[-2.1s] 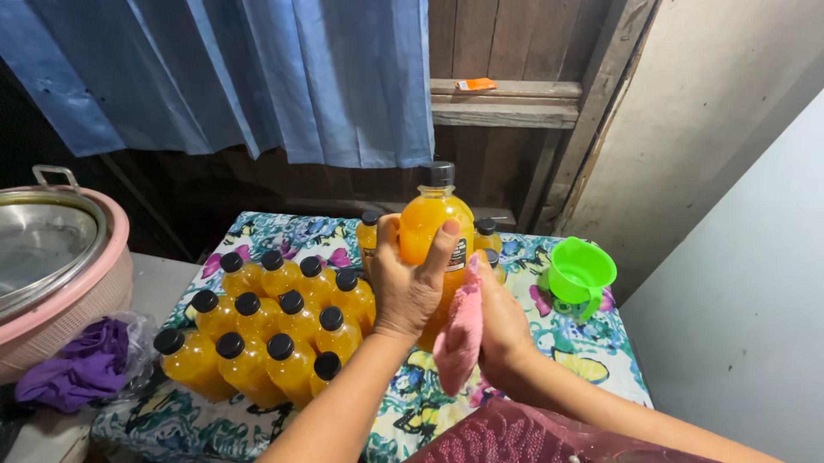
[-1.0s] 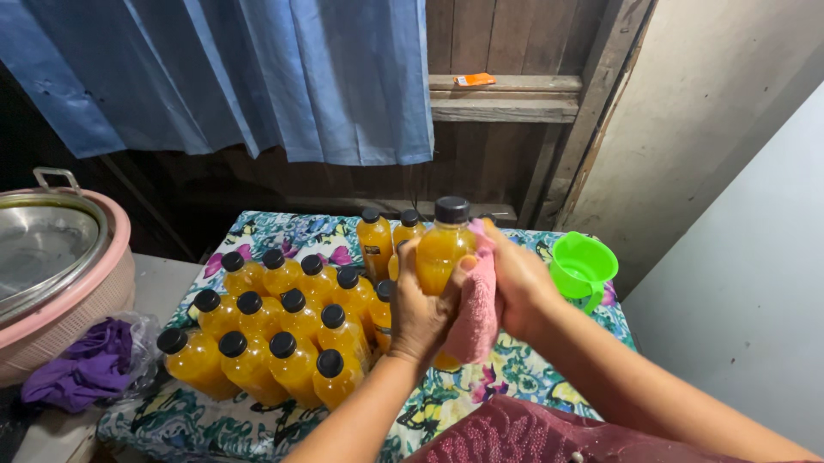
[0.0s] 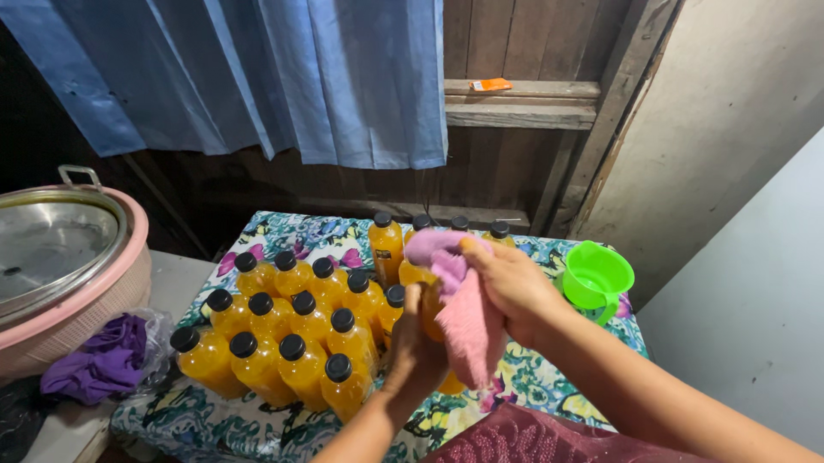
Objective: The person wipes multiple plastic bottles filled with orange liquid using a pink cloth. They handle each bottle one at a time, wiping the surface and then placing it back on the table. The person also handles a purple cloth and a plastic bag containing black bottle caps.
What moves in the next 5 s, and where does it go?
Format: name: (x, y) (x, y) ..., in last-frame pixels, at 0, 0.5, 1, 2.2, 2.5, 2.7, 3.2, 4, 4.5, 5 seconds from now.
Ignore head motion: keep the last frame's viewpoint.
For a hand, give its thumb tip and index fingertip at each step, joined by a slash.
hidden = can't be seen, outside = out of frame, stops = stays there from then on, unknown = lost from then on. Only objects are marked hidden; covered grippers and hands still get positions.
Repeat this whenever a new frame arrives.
pink cloth: (465, 309) (472, 334) (464, 336) (494, 353) (489, 345) (454, 327) (394, 302) (430, 308) (485, 244) (495, 277)
orange juice bottle with black cap: (435, 302) (426, 360) (411, 352) (404, 359) (394, 361) (391, 373) (376, 372) (384, 360) (382, 356) (379, 351)
orange juice bottle with black cap: (498, 278) (498, 278) (498, 278) (498, 278) (498, 278) (498, 278) (498, 278) (498, 278) (482, 295) (486, 304)
orange juice bottle with black cap: (393, 316) (393, 316) (393, 316) (393, 316) (393, 316) (393, 316) (379, 329) (387, 300) stops
left hand: (474, 320)/(440, 293) (459, 371)/(419, 335) (429, 360)/(387, 327) (424, 363)/(397, 332) (417, 350)/(387, 309) (407, 345)/(387, 306) (389, 356)/(373, 330) (392, 344)/(382, 317) (421, 318)/(408, 298) (429, 322)/(418, 304)
right hand: (469, 246)/(449, 257) (490, 282)/(476, 298) (478, 321)/(467, 312) (493, 327)/(472, 325) (453, 308)/(475, 319) (416, 306)/(430, 296) (385, 298)/(385, 282) (418, 308)/(416, 289) (477, 267)/(490, 222) (476, 271)/(489, 258)

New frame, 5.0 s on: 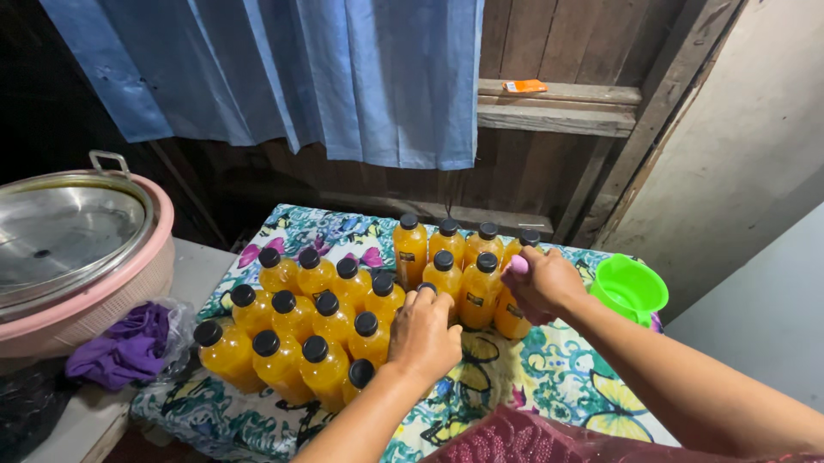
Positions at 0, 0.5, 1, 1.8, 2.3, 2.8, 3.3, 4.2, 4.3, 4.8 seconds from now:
pink cloth: (525, 286) (537, 313) (506, 297) (497, 249) (523, 345) (518, 360) (533, 303) (520, 384) (517, 386) (515, 367)
orange juice bottle with black cap: (514, 313) (514, 345) (478, 333) (479, 322) (484, 310) (491, 300) (492, 306) (505, 313) (506, 314) (478, 305)
left hand: (459, 330)/(448, 311) (489, 337)/(480, 313) (523, 364)/(476, 280) (499, 293)/(474, 264) (516, 300)/(484, 268) (523, 293)/(490, 258) (529, 301)/(497, 262) (532, 303)/(517, 255) (532, 304)/(516, 252) (523, 303)/(463, 258)
right hand: (505, 278)/(520, 266) (529, 310)/(528, 287) (493, 295)/(496, 273) (520, 267)/(501, 241) (521, 274)/(513, 320) (515, 292)/(507, 330) (529, 243)/(518, 278) (518, 328)/(491, 341) (520, 333)/(493, 341) (504, 318)/(481, 325)

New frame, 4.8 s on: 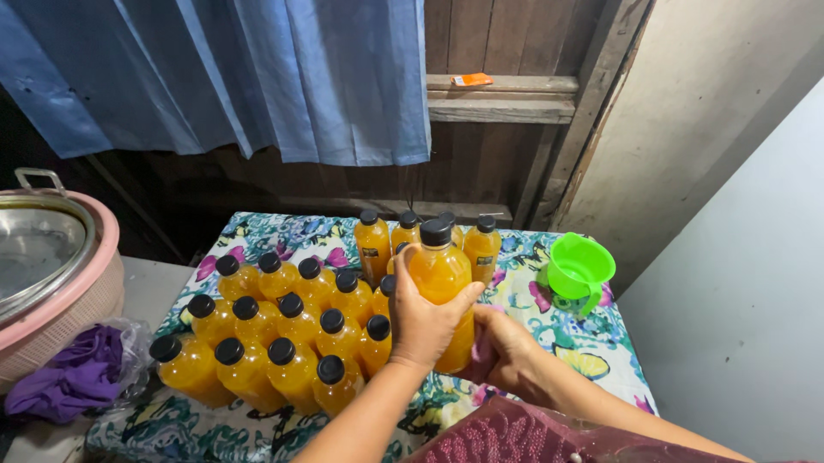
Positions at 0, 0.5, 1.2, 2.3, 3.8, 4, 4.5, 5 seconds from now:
pink cloth: (479, 350) (483, 326) (485, 351) (491, 267) (491, 344) (491, 335) (498, 317) (492, 339)
orange juice bottle with black cap: (440, 293) (444, 297) (456, 295) (446, 274) (470, 287) (470, 273) (465, 267) (463, 271)
left hand: (480, 286)/(422, 247) (480, 294)/(434, 250) (492, 297)/(454, 244) (476, 276)/(441, 229) (498, 300)/(468, 228) (504, 289)/(476, 224) (499, 278)/(470, 220) (494, 278)/(469, 221)
right hand: (467, 304)/(445, 313) (478, 268)/(464, 300) (465, 296)/(447, 316) (477, 247)/(472, 260) (470, 295)/(454, 299) (479, 286)/(460, 286) (478, 271)/(467, 278) (472, 282)/(452, 299)

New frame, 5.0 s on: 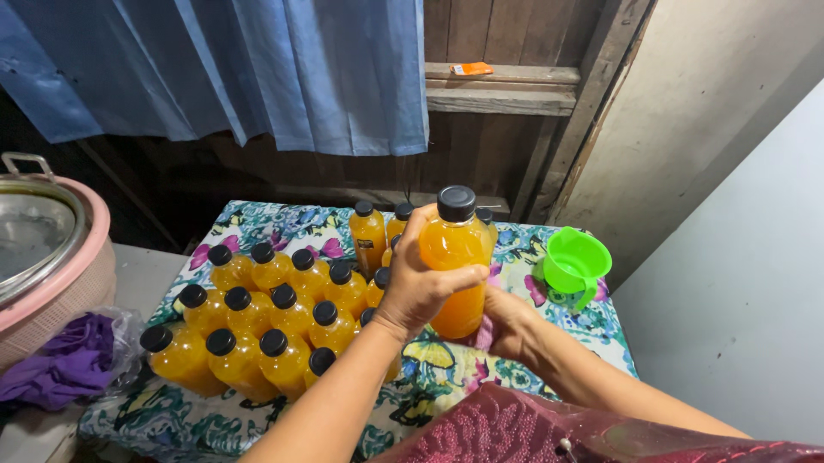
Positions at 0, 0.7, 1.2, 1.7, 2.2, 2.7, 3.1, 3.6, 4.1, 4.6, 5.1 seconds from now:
pink cloth: (484, 331) (486, 339) (451, 253) (429, 293) (374, 358) (358, 387) (394, 321) (429, 237) (426, 250) (452, 229) (436, 190)
orange juice bottle with black cap: (456, 262) (453, 279) (440, 321) (425, 359) (385, 394) (376, 405) (381, 393) stops
orange juice bottle with black cap: hidden hidden hidden (432, 269) (432, 269) (432, 269) (432, 269) (431, 269) (434, 270) (447, 280) (422, 267)
left hand: (485, 270)/(461, 212) (481, 289)/(458, 236) (470, 332)/(447, 278) (406, 352)/(420, 325) (336, 320)/(353, 316) (343, 322)/(357, 316) (349, 313)/(362, 306) (367, 285)/(374, 279) (377, 283)/(380, 277) (448, 295)/(431, 255) (459, 281)/(428, 229)
right hand: (466, 274)/(445, 290) (464, 289)/(455, 311) (432, 289)/(434, 243) (422, 332)/(423, 291) (382, 390)/(371, 347) (373, 411)/(351, 378) (405, 345)/(383, 304) (428, 252)/(425, 220) (415, 259)/(427, 244) (448, 250)/(451, 236) (414, 193)/(418, 194)

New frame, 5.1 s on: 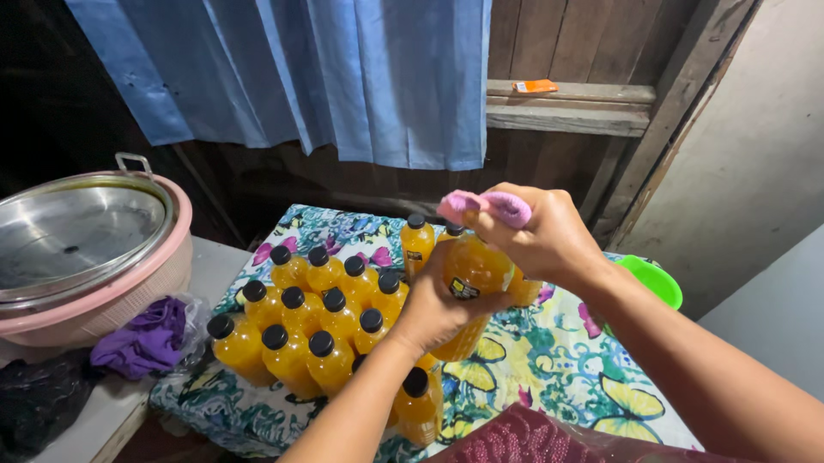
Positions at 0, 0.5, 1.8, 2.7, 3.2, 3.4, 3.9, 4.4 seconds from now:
pink cloth: (489, 210) (496, 201) (515, 230) (505, 320) (509, 220) (512, 277) (515, 215) (511, 215)
orange juice bottle with black cap: (470, 289) (463, 273) (476, 275) (465, 249) (465, 260) (467, 259) (473, 274) (471, 283)
left hand: (508, 303)/(479, 248) (492, 260)/(466, 226) (508, 263)/(470, 228) (519, 245)/(443, 215) (501, 271)/(461, 221) (503, 269)/(461, 213) (501, 289)/(474, 236) (503, 300)/(478, 243)
right hand: (467, 211)/(471, 212) (505, 193)/(485, 224) (520, 214)/(494, 220) (506, 269)/(480, 271) (531, 178)/(486, 198) (511, 224)/(475, 242) (518, 192)/(489, 202) (517, 196)/(489, 205)

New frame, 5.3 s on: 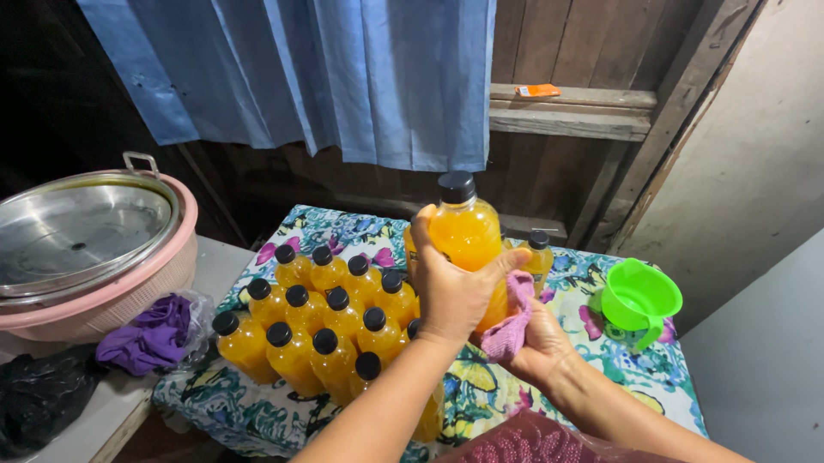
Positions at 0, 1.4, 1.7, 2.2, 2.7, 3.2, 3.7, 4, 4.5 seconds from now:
pink cloth: (510, 322) (505, 225) (499, 238) (488, 293) (467, 310) (485, 264) (450, 259) (479, 239) (517, 193)
orange juice bottle with black cap: (469, 253) (482, 282) (480, 298) (482, 339) (466, 346) (469, 336) stops
orange juice bottle with black cap: hidden hidden hidden (451, 276) (451, 276) (451, 276) (453, 282) (476, 276) (483, 263)
left hand: (521, 254)/(440, 211) (521, 296)/(481, 228) (513, 322)/(487, 250) (430, 328)/(433, 293) (432, 332)/(437, 297) (432, 326)/(435, 292) (427, 318)/(428, 288) (443, 296)/(438, 268) (525, 248)/(487, 206)
right hand: (510, 274)/(481, 273) (479, 255)/(485, 222) (481, 266)/(489, 243) (476, 311)/(487, 293) (459, 335)/(466, 305) (469, 261)/(471, 246) (450, 274)/(451, 254) (477, 254)/(479, 231) (493, 206)/(496, 185)

